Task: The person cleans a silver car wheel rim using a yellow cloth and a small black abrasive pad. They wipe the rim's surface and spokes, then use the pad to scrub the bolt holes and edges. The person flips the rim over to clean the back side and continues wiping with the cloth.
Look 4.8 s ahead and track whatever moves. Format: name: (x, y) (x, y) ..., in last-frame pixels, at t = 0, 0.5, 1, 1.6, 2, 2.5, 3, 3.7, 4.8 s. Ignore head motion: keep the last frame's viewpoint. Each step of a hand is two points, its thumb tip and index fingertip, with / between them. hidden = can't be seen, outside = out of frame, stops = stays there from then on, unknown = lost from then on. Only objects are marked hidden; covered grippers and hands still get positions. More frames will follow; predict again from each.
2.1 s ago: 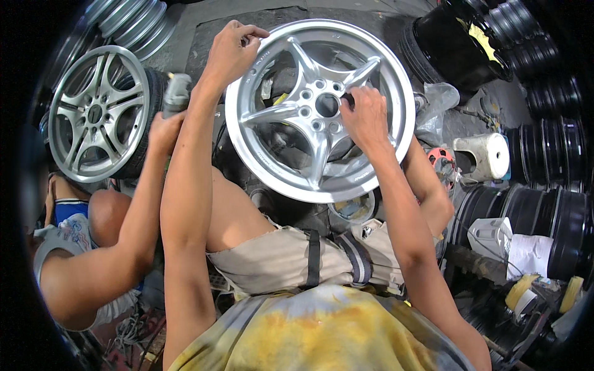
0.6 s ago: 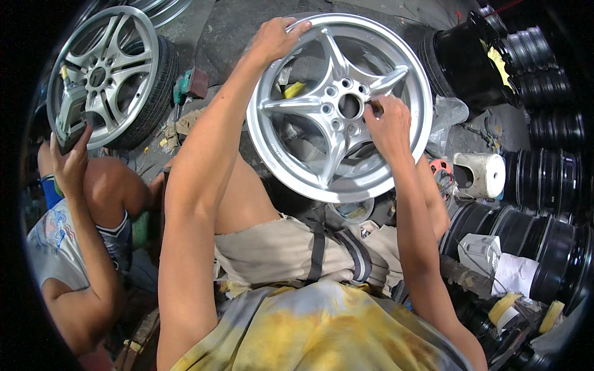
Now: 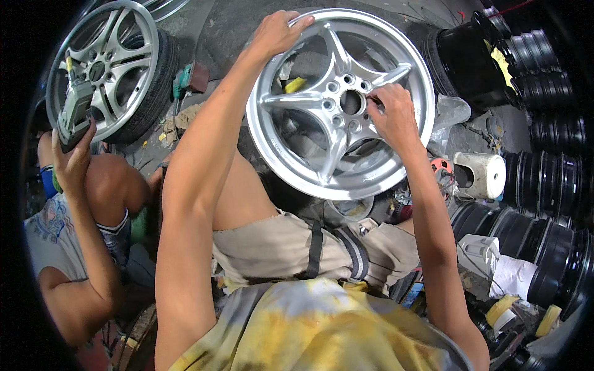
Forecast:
small black abrasive pad: (377, 102) (377, 98) (367, 89) (374, 92) (374, 108) (411, 138) (411, 152) (393, 133) (387, 125)
left hand: (311, 20)/(297, 15) (314, 20)/(298, 18) (312, 22)/(297, 16) (311, 21)/(297, 17) (308, 21)/(295, 16) (360, 120)/(362, 84) (364, 125)/(358, 113) (390, 133)/(384, 128) (384, 129)/(375, 125)
right hand: (370, 98)/(371, 94) (370, 97)/(375, 94) (365, 94)/(369, 91) (367, 97)/(373, 97) (369, 107)/(373, 105) (401, 132)/(403, 134) (400, 144)/(407, 148) (387, 140)/(386, 141) (390, 131)/(383, 131)

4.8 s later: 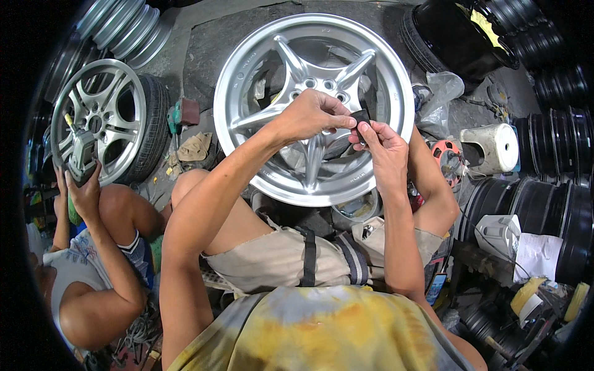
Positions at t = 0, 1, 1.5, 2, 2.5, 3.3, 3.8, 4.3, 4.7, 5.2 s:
small black abrasive pad: (360, 120) (342, 108) (341, 102) hidden hidden (349, 114) (374, 129) (396, 144) (410, 162) (411, 190)
left hand: (355, 124)/(348, 123) (272, 39)/(250, 31) (274, 40)/(252, 32) (279, 39)/(255, 31) (276, 38)/(261, 30) (280, 40)/(256, 31) (273, 37)/(255, 30) (341, 128)/(344, 106) (332, 149)/(335, 134) (346, 313)/(357, 319)
right hand: (364, 125)/(359, 126) (336, 107)/(339, 99) (337, 101)/(336, 96) (340, 104)/(334, 97) (342, 105)/(336, 100) (339, 103)/(339, 100) (372, 119)/(372, 114) (399, 146)/(399, 145) (401, 158)/(403, 156) (406, 184)/(409, 184)

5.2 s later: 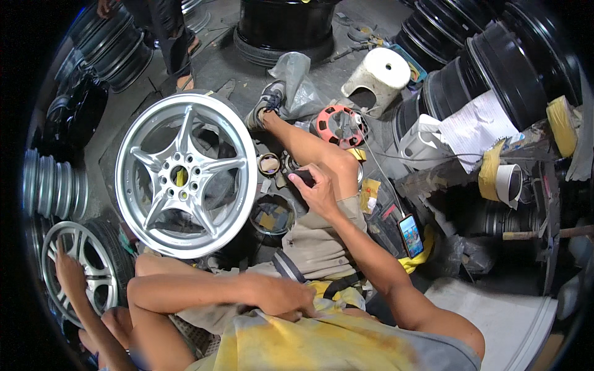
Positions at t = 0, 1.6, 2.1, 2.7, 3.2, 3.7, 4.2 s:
small black abrasive pad: (303, 177) (304, 169) (297, 170) (268, 162) (205, 158) (207, 151) (206, 151)
left hand: (300, 313)/(321, 314) outside (112, 20)/(121, 30) (87, 36)/(94, 47) (135, 125)/(132, 133) (135, 124)/(138, 138) (135, 124)/(138, 139)
right hand: (293, 176)/(300, 174) (295, 171)/(297, 168) (286, 170)/(291, 172) (263, 166)/(262, 159) (204, 159)/(207, 155) (204, 156)/(211, 151) (204, 155)/(213, 153)

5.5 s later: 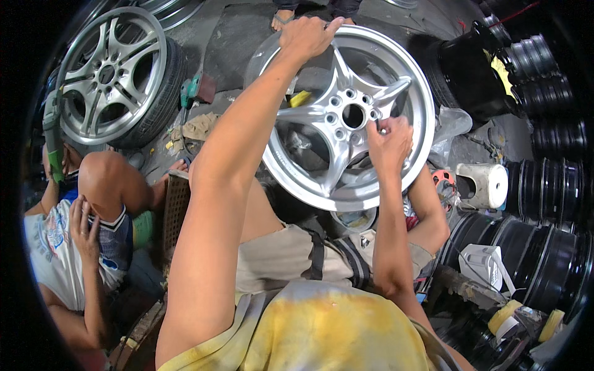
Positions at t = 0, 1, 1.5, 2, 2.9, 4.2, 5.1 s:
small black abrasive pad: (379, 125) (374, 124) (377, 117) (417, 148) (394, 172) (389, 164) (378, 127)
left hand: (342, 21)/(319, 29) (339, 21)/(318, 31) (337, 19)/(309, 32) (361, 84)/(361, 53) (389, 176)/(391, 168) (384, 158)/(378, 155) (324, 41)/(299, 29)
right hand: (373, 121)/(380, 127) (368, 123)/(376, 129) (369, 119)/(378, 124) (413, 142)/(416, 144) (393, 179)/(395, 165) (390, 166)/(390, 159) (373, 123)/(376, 121)

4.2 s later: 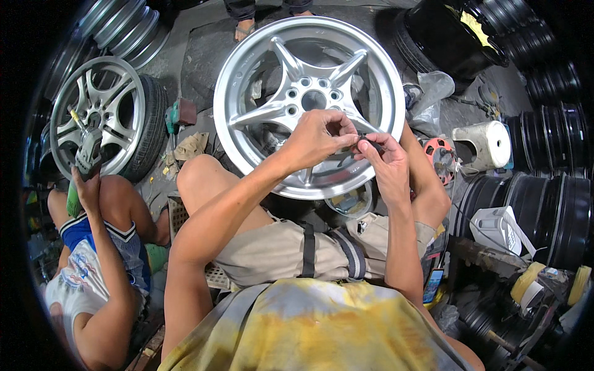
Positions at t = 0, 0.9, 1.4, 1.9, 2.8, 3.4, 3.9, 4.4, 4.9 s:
small black abrasive pad: (362, 141) (346, 107) (344, 111) (346, 108) (348, 104) (350, 104) (342, 107) (343, 107) (343, 113)
left hand: (354, 135)/(348, 135) (275, 40)/(253, 36) (276, 39)/(254, 36) (274, 41)/(252, 37) (271, 36)/(257, 39) (275, 39)/(254, 36) stops
right hand: (362, 142)/(362, 136) (340, 104)/(343, 101) (337, 107)/(342, 104) (337, 105)/(345, 106) (339, 100)/(346, 104) (344, 104)/(348, 101) (336, 108)/(340, 102) (336, 105)/(339, 101) (337, 110)/(340, 105)

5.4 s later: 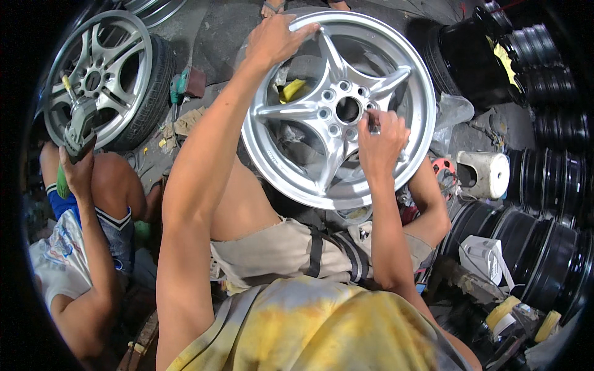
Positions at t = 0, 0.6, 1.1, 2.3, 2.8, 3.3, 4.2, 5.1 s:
small black abrasive pad: (371, 121) (371, 123) (372, 113) (407, 141) (406, 163) (390, 158) (393, 162) (378, 123)
left hand: (319, 30)/(294, 21) (320, 30)/(295, 19) (318, 29)/(294, 19) (319, 30)/(312, 13) (340, 124)/(364, 104) (364, 149)/(364, 137) (392, 161)/(388, 158) (301, 4)/(286, 8)
right hand: (365, 118)/(371, 115) (365, 118)/(370, 114) (365, 113)/(370, 109) (400, 138)/(402, 134) (402, 165)/(409, 162) (388, 162)/(383, 166) (395, 170)/(393, 163) (373, 118)/(376, 117)

